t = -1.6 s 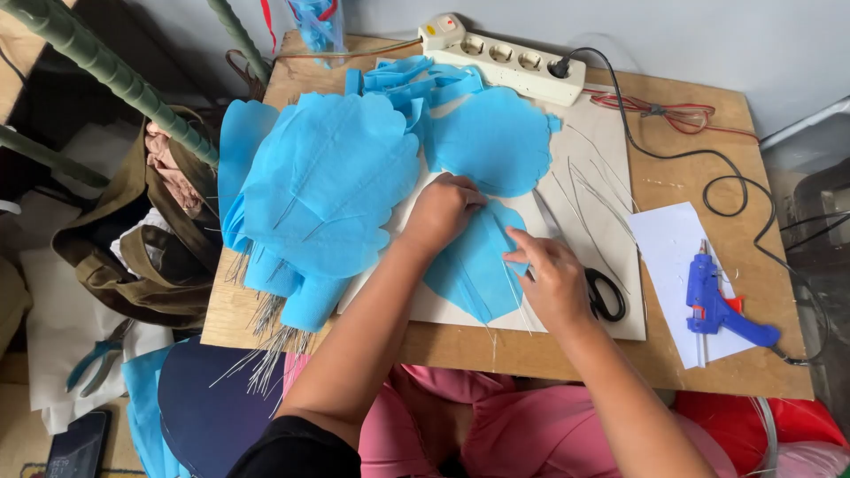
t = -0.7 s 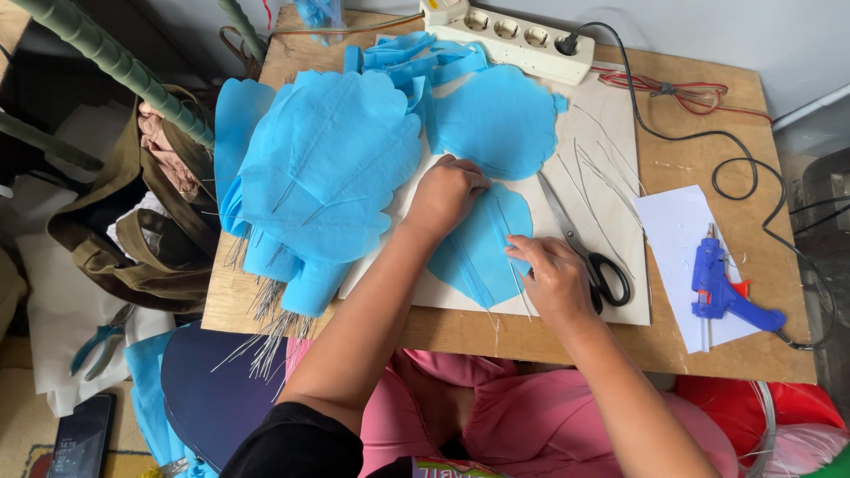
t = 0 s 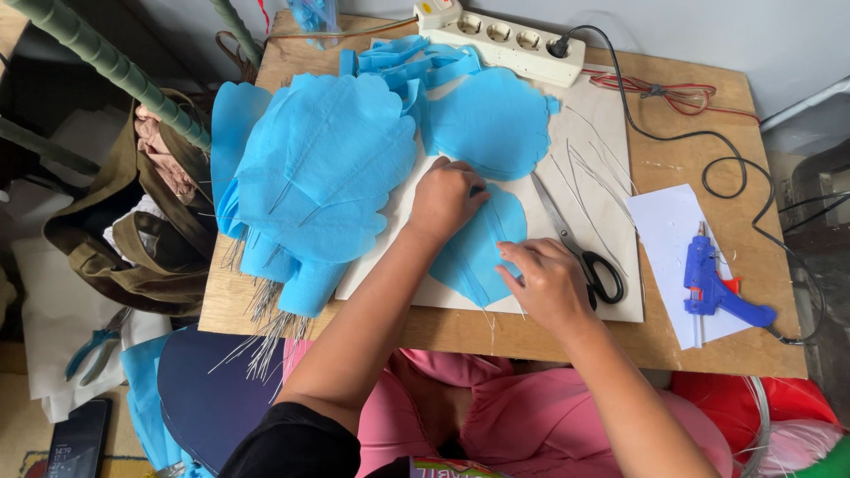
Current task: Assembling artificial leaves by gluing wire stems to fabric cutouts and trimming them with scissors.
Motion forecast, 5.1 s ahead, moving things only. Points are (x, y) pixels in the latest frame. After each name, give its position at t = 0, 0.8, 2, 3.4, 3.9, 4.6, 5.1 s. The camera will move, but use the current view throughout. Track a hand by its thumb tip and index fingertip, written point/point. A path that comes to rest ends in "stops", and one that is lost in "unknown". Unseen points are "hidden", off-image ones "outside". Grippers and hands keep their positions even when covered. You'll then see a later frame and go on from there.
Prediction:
narrow blue fabric strip: (499, 228) (497, 234) (494, 234) (506, 254) stops
left hand: (480, 197)/(479, 186) (478, 196)/(480, 187) (480, 200)/(479, 188) (470, 247)/(469, 208) (489, 269)/(505, 235) (490, 259)/(502, 220) (482, 252)/(496, 216)
right hand: (507, 260)/(502, 249) (504, 219)/(492, 202) (512, 237)/(491, 214) (571, 279)/(538, 249) (557, 305)/(535, 292) (621, 291)/(608, 273) (519, 310)/(523, 291)

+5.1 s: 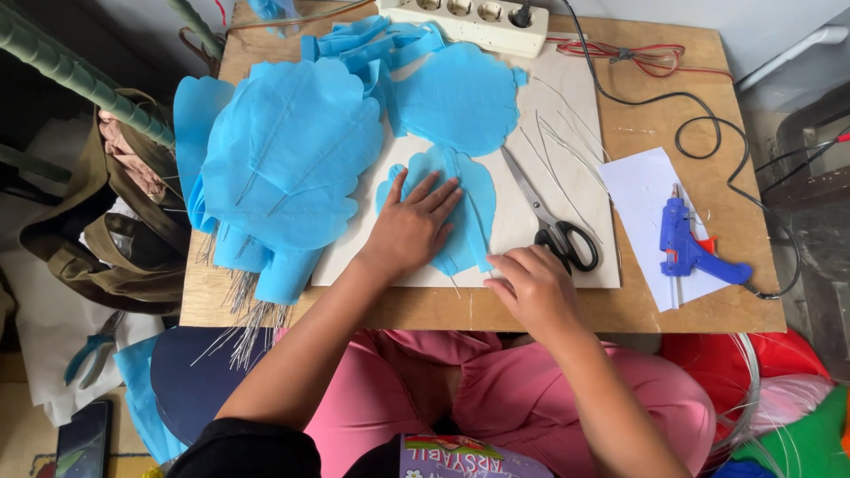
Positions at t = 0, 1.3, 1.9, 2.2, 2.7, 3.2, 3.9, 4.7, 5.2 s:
blue hot glue gun: (681, 244) (677, 245) (689, 248) (718, 250) (682, 229) (518, 208) (510, 219) (519, 209) (512, 208)
narrow blue fabric strip: (473, 226) (454, 155) stops
white paper sheet: (649, 215) (649, 215) (660, 221) (690, 222) (625, 212) stops
left hand: (449, 226)/(459, 190) (455, 181)/(450, 178) stops
right hand: (487, 280)/(488, 260) (685, 280)/(696, 233) (692, 285)/(703, 248) (711, 289)/(711, 250) (672, 266)/(664, 225) (523, 228)/(528, 218) (513, 239)/(517, 220) (525, 230)/(532, 219) (516, 226)/(528, 222)

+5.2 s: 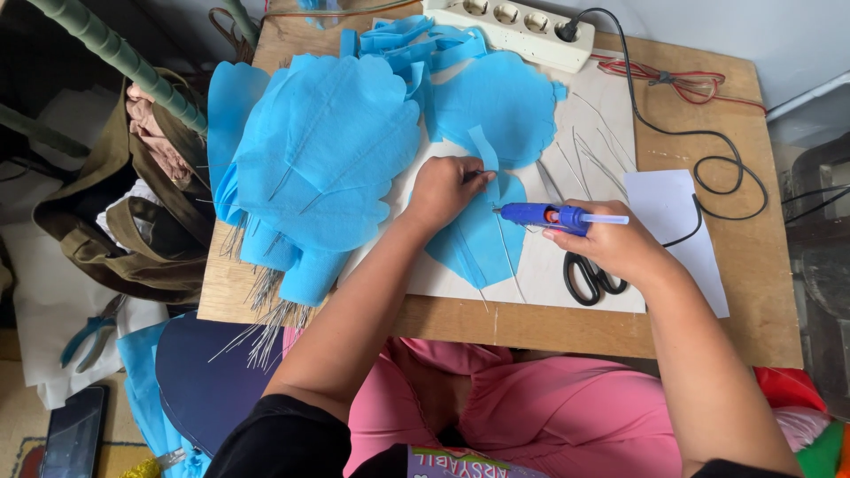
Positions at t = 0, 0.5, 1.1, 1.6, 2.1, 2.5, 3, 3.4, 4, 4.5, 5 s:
blue hot glue gun: (549, 218) (554, 218) (557, 221) (559, 223) (550, 224) (567, 223) (559, 228) (554, 229) (563, 231) (554, 238) (561, 236)
right hand: (551, 236)/(563, 233) (557, 240)/(570, 235) (561, 239)/(573, 237) (563, 244)/(576, 240) (553, 243)/(566, 238) (570, 248)/(578, 235) (564, 247)/(573, 243) (559, 247)/(570, 245) (569, 252)/(579, 249) (558, 259)/(568, 255) (566, 255)/(575, 251)

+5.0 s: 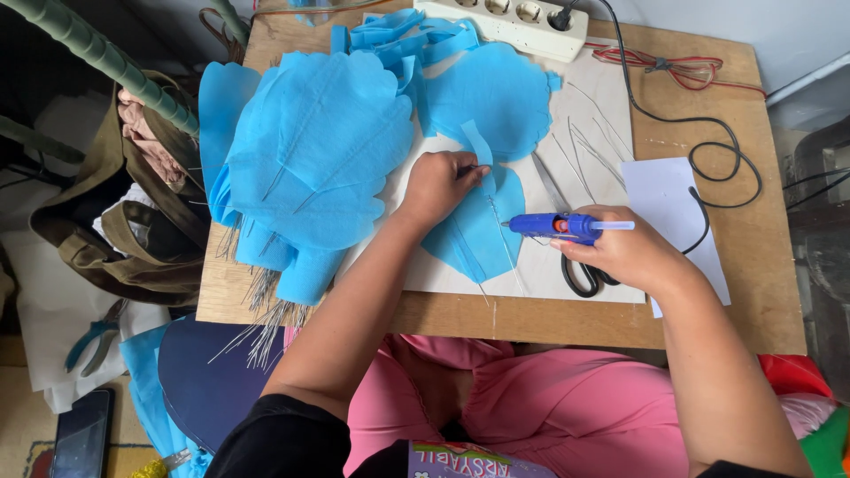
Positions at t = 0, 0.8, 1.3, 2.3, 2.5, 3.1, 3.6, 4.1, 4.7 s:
blue hot glue gun: (556, 227) (553, 226) (553, 253) (703, 249) (699, 252) stops
narrow blue fabric strip: (481, 149) (481, 149) (483, 149) (517, 147) (515, 150) (493, 168) (516, 185) (503, 210) (499, 215)
left hand: (484, 172)/(476, 176) (483, 172)/(475, 177) (484, 172)/(476, 179) (484, 175)/(479, 175) (486, 177)/(479, 174) (486, 189)/(483, 192) (478, 190)/(492, 183) (468, 183)/(493, 183) (481, 192)/(491, 184)
right hand: (562, 246)/(571, 242) (560, 249)/(566, 237) (576, 266)/(568, 248) (711, 286)/(715, 254) (721, 292)/(721, 245) (487, 203)/(494, 170) (501, 213)/(512, 210) (508, 239)/(505, 241) (509, 245)/(508, 248)

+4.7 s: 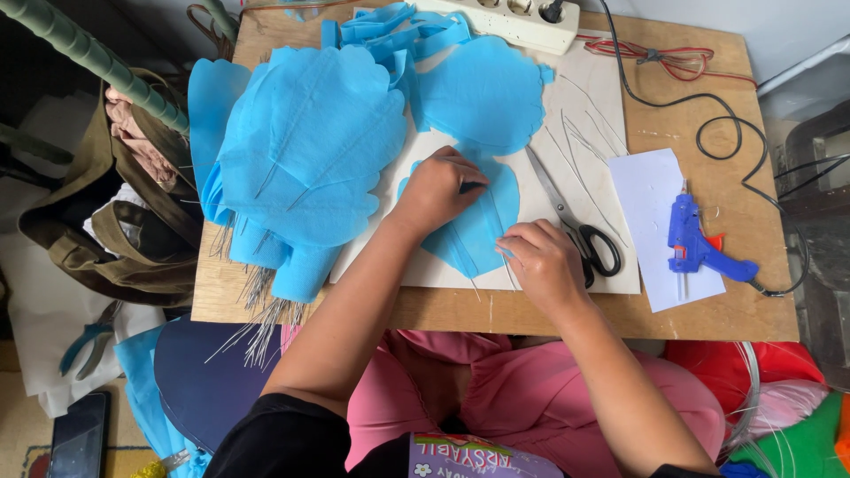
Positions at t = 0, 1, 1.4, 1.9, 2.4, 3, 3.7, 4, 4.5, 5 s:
blue fabric leaf with wire stems: (470, 220) (470, 220) (470, 220) (470, 220) (470, 220) (460, 219) (477, 222) (495, 230) (499, 203) (489, 185)
narrow blue fabric strip: (494, 216) (485, 217) (479, 219) (490, 212) (490, 212) (490, 212) (512, 232) (547, 242) (528, 215) (516, 200)
left hand: (475, 189)/(486, 181) (467, 186)/(482, 173) (467, 189)/(479, 173) (464, 187)/(480, 175) (454, 172)/(459, 157) (450, 171)/(458, 167) (486, 177)/(485, 169) (511, 196)/(516, 140) (471, 157)/(496, 125) (486, 242)/(498, 194)
right hand: (505, 242)/(504, 245) (482, 195)/(488, 193) (482, 207)/(487, 208) (497, 222)/(496, 221) (485, 230)/(486, 199) (464, 195)/(475, 160) (510, 186)/(524, 160) (530, 205)/(540, 202) (533, 171)/(546, 149) (538, 150)/(529, 144)

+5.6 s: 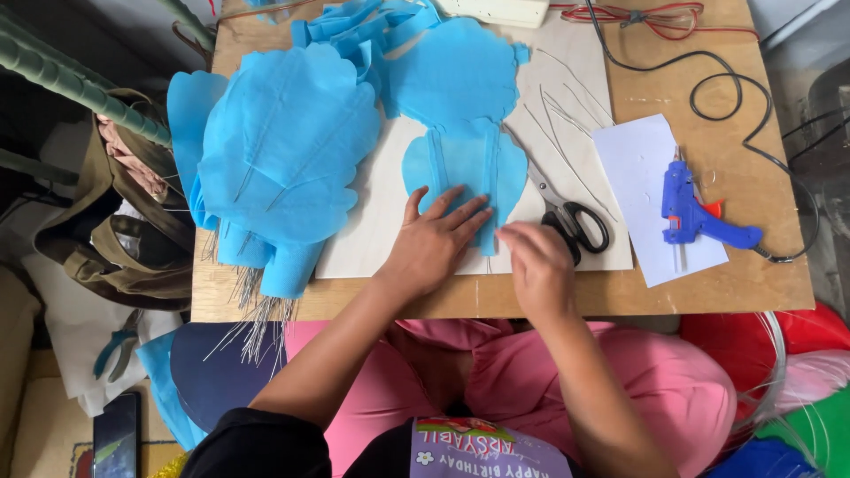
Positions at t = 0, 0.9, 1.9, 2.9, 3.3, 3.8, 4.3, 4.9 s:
blue hot glue gun: (687, 210) (687, 210) (698, 200) (697, 217) (556, 251) (540, 240) stops
left hand: (469, 234)/(487, 211) (472, 249)/(487, 224) (485, 256)/(492, 229) (481, 208)/(488, 194) (473, 192)/(478, 179) (467, 180)/(470, 169) (474, 177)/(476, 167) (474, 175)/(476, 166)
right hand: (510, 239)/(495, 231) (607, 231)/(610, 218) (704, 237)/(722, 203) (681, 248)/(700, 207) (561, 270)/(562, 252) (536, 261)/(542, 244) stops

